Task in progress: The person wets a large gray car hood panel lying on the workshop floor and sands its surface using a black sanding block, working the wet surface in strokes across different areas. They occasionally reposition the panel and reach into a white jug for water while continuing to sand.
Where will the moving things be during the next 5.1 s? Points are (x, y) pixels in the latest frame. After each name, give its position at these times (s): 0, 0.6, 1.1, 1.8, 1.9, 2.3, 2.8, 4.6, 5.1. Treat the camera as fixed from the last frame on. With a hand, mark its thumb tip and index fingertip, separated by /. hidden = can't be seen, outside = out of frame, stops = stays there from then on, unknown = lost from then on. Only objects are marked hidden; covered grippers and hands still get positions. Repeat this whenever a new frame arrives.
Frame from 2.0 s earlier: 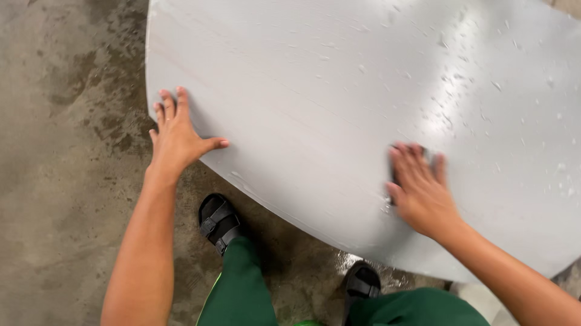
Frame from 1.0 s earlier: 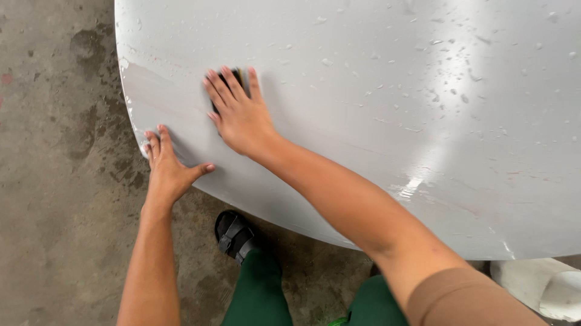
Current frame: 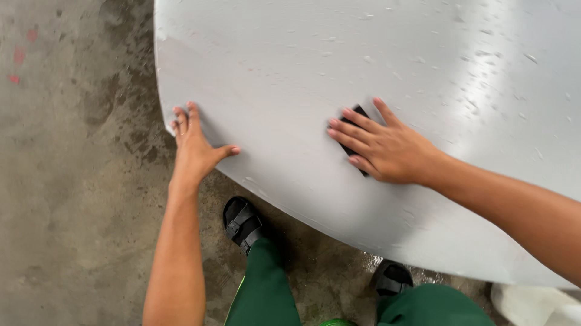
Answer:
black sanding block: (359, 139) (226, 62) (488, 213) (327, 125) (371, 143) (513, 198) outside hidden hidden
left hand: (241, 152)/(185, 101) (248, 148)/(190, 95) (234, 145)/(180, 91) (224, 145)/(173, 92) (222, 142)/(168, 90) (235, 161)/(197, 99) (262, 184)/(234, 120) (282, 177)/(260, 107) (284, 178)/(260, 107)
right hand: (351, 158)/(331, 130) (209, 78)/(191, 44) (467, 222)/(480, 185) (313, 141)/(313, 105) (354, 157)/(356, 120) (488, 205)/(502, 174) outside unknown

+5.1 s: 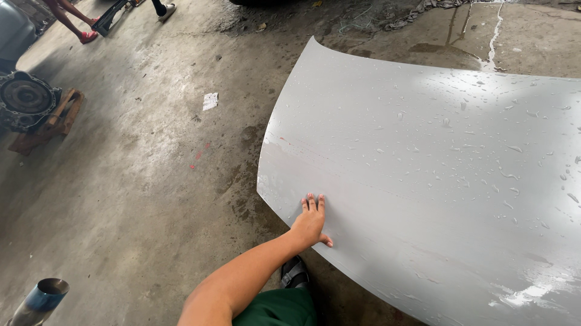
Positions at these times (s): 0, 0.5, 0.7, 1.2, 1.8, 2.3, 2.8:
black sanding block: hidden hidden outside outside (442, 226) (355, 184) (497, 252)

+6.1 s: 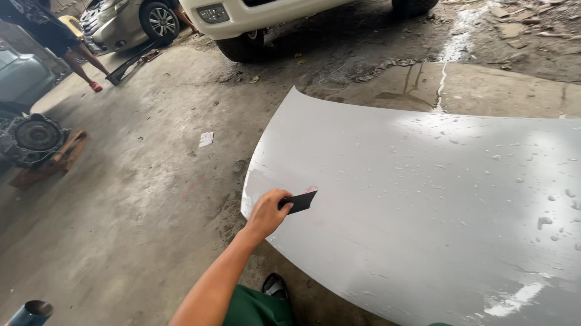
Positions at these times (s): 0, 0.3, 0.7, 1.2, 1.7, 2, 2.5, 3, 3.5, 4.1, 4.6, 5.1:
black sanding block: (298, 202) (298, 201) (298, 204) (275, 212) (279, 204) (247, 199) (194, 205) (191, 212) (214, 203) (219, 200) (220, 206) (212, 205)
white crumpled cloth: hidden hidden outside outside (439, 217) (345, 199) (273, 172) (242, 171) (491, 228) (427, 263) (277, 202) (225, 198)
left hand: (284, 206)/(284, 199) (291, 204)/(290, 197) (293, 207)/(290, 199) (274, 214)/(269, 211) (273, 207)/(273, 199) (243, 203)/(242, 198) (191, 210)/(189, 207) (188, 216)/(186, 213) (210, 206)/(207, 203) (215, 203)/(211, 203) (216, 211)/(214, 209) (208, 210)/(207, 207)

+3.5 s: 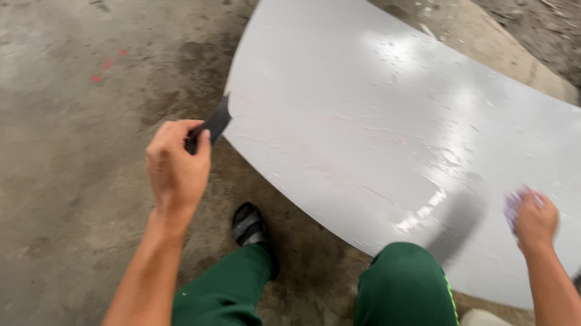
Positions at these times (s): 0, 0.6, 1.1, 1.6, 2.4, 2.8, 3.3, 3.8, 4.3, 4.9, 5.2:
black sanding block: (211, 125) (221, 122) (223, 133) (210, 131) (393, 129) (427, 181) (362, 154) (343, 156) (421, 189) (543, 264) (545, 265)
white crumpled cloth: (518, 207) (439, 226) (269, 123) (189, 102) (427, 259) outside (503, 322) outside outside stops
left hand: (205, 131)/(198, 123) (216, 128)/(205, 124) (215, 141)/(210, 136) (204, 138)/(200, 132) (367, 147)/(378, 142) (402, 191)/(415, 189) (353, 154)/(358, 148) (335, 157)/(334, 146) (420, 194)/(412, 183) (405, 213)/(414, 197) (279, 188)/(284, 139)
right hand: (524, 187)/(514, 192) (427, 232)/(444, 214) (244, 138)/(257, 107) (173, 98)/(188, 103) (511, 206)/(513, 205) (534, 306)/(551, 302) (497, 320)/(507, 318) outside/(469, 325) outside (563, 261)/(576, 257) (550, 263)/(569, 250)

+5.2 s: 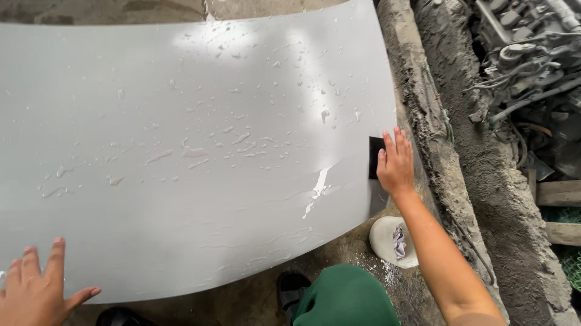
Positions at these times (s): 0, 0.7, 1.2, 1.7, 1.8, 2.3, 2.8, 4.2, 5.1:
black sanding block: (379, 158) (318, 177) (280, 186) (307, 186) (281, 191) (261, 191) (267, 192) (158, 196) outside
left hand: (105, 282)/(61, 233) (131, 285)/(95, 252) (133, 285)/(96, 252) (141, 283)/(103, 249) (143, 282)/(105, 248) (141, 275)/(103, 240) (139, 265)/(110, 239) (75, 249)/(6, 240) (80, 250)/(5, 255)
right hand: (380, 153)/(384, 133) (311, 176)/(309, 151) (272, 190)/(264, 163) (295, 198)/(298, 166) (266, 207)/(270, 173) (249, 212)/(246, 177) (260, 214)/(255, 178) (163, 223)/(141, 193) outside

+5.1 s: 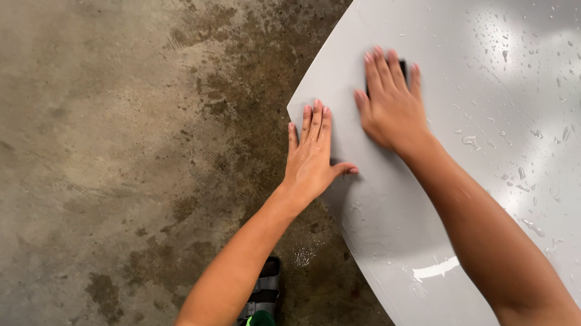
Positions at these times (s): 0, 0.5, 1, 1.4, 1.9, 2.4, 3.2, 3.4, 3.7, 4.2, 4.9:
black sanding block: (387, 79) (362, 11) (368, 33) (394, 84) (519, 322) (420, 165) outside (477, 268) (511, 320) outside (474, 279)
left hand: (357, 172)/(322, 108) (357, 175)/(324, 111) (357, 174)/(324, 110) (352, 170)/(319, 106) (334, 157)/(308, 94) (337, 157)/(333, 104) (333, 215)/(346, 133) (339, 216)/(348, 132) (335, 217)/(346, 134) (338, 215)/(347, 136) (351, 223)/(359, 139)
right hand: (359, 92)/(372, 54) (324, 15)/outside (333, 37)/(358, 3) (361, 94)/(384, 57) (481, 324)/(510, 293) (386, 178)/(422, 144) outside (443, 280)/(480, 252) (476, 319)/(509, 298) outside (436, 282)/(474, 261)

